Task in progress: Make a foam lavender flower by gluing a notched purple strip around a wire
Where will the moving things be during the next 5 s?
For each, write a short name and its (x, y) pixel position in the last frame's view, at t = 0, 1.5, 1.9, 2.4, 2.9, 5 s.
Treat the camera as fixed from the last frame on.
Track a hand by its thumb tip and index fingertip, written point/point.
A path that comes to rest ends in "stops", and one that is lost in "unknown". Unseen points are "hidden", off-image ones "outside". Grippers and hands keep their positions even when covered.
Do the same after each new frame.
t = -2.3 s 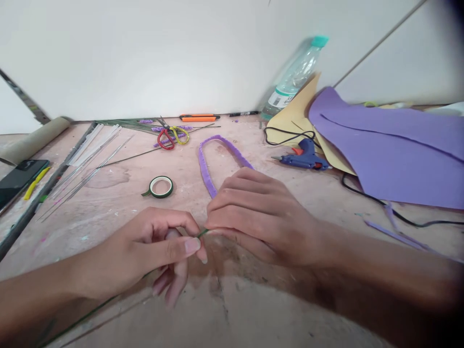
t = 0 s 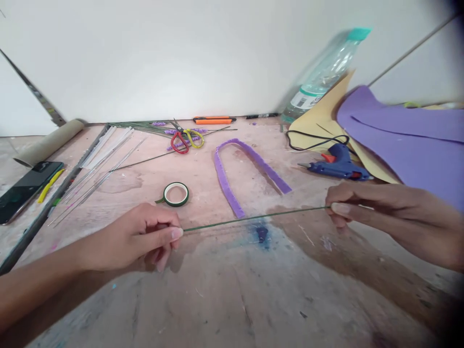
green wrapped wire: (252, 217) (256, 234) stops
left hand: (186, 232)/(170, 254) (179, 233)/(193, 229) (218, 302)/(225, 306) (216, 296)/(210, 324) unknown
right hand: (327, 209)/(339, 226) (296, 315)/(287, 313) outside outside/(231, 344) outside outside

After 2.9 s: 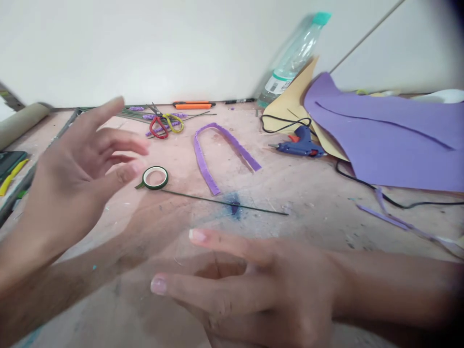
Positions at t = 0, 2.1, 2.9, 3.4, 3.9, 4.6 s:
right hand: (212, 337)/(204, 330) outside/(221, 346) (188, 342)/(223, 342) (205, 331)/(222, 323) (194, 338)/(209, 326) (192, 330)/(212, 329)

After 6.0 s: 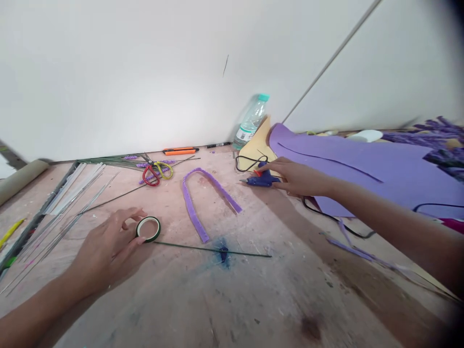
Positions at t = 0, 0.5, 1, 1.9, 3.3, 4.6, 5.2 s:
green floral tape roll: (148, 229) (148, 230) (150, 229) (144, 231) (163, 256) (158, 261) (152, 272)
blue hot glue gun: (262, 178) (248, 178) (249, 168) stops
left hand: (140, 233)/(142, 215) (148, 239)/(155, 227) (152, 242)/(158, 228) (151, 241)/(146, 212) (161, 265)/(155, 232) (161, 296)/(165, 277) (161, 265)/(164, 290)
right hand: (270, 184)/(258, 174) (255, 181)/(242, 174) (249, 171)/(249, 163) (227, 194)/(219, 187) (161, 269)/(156, 253) (157, 277)/(160, 261) (158, 276)/(153, 262)

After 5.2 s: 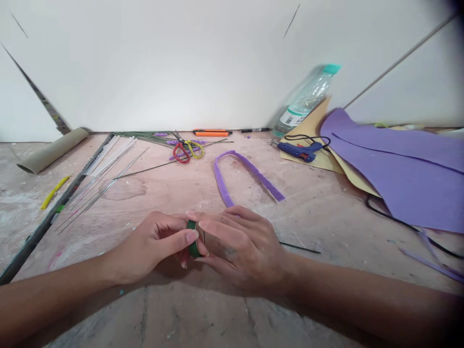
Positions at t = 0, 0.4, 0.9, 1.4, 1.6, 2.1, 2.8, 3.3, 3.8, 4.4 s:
green wrapped wire: (284, 244) (284, 244) (284, 244) (284, 244) (284, 244) (284, 244) (284, 244) (284, 244) (250, 235) (255, 237)
green floral tape roll: (195, 239) (197, 236) (197, 233) (200, 236) (200, 233) (201, 231) (202, 226) (201, 203) (204, 199) (204, 199)
left hand: (203, 234)/(203, 261) (208, 259)/(204, 261) (206, 233)/(200, 249) (201, 234)/(200, 248) (202, 232)/(200, 248) (198, 229)/(197, 242) (191, 214)/(193, 227) (185, 208)/(164, 235) (194, 222)/(180, 240) (196, 230)/(186, 253)
right hand: (198, 245)/(198, 228) (204, 242)/(198, 224) (201, 239)/(194, 222) (200, 242)/(196, 224) (199, 242)/(195, 217) (198, 245)/(196, 216) (200, 241)/(200, 209) (208, 215)/(198, 191) (206, 231)/(222, 242) (207, 234)/(207, 242)

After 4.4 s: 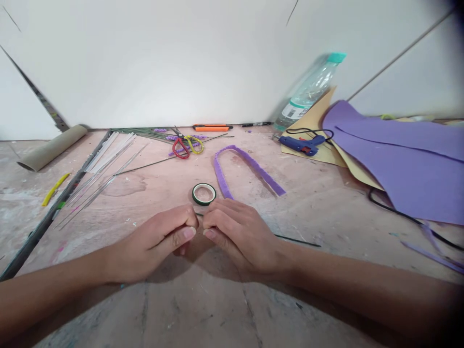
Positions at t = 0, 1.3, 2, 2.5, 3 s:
green wrapped wire: (254, 230) (274, 242) (235, 225) (238, 216) (237, 225)
green floral tape roll: (204, 193) (204, 193) (200, 191) (192, 203) (138, 155)
left hand: (195, 224)/(186, 247) outside/(266, 267) (193, 212)/(199, 198) (193, 228)/(197, 216) (173, 192)/(164, 172)
right hand: (206, 228)/(207, 236) (186, 258)/(191, 266) (238, 222)/(245, 231) (226, 216)/(226, 223) (241, 224)/(237, 231)

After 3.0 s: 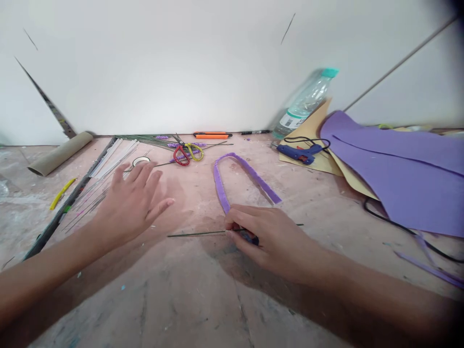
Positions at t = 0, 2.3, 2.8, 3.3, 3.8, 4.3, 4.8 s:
green wrapped wire: (233, 231) (124, 242) (123, 246) (122, 258) (130, 248) (219, 240) (209, 209)
notched purple foam strip: (231, 155) (231, 155) (231, 155) (231, 155) (223, 160) (220, 166) (220, 165)
left hand: (173, 197)/(165, 178) (174, 196)/(160, 211) (175, 198)/(162, 214) (181, 211)/(166, 223) (181, 205)/(185, 206) (175, 195)/(176, 190) (162, 176)/(160, 174)

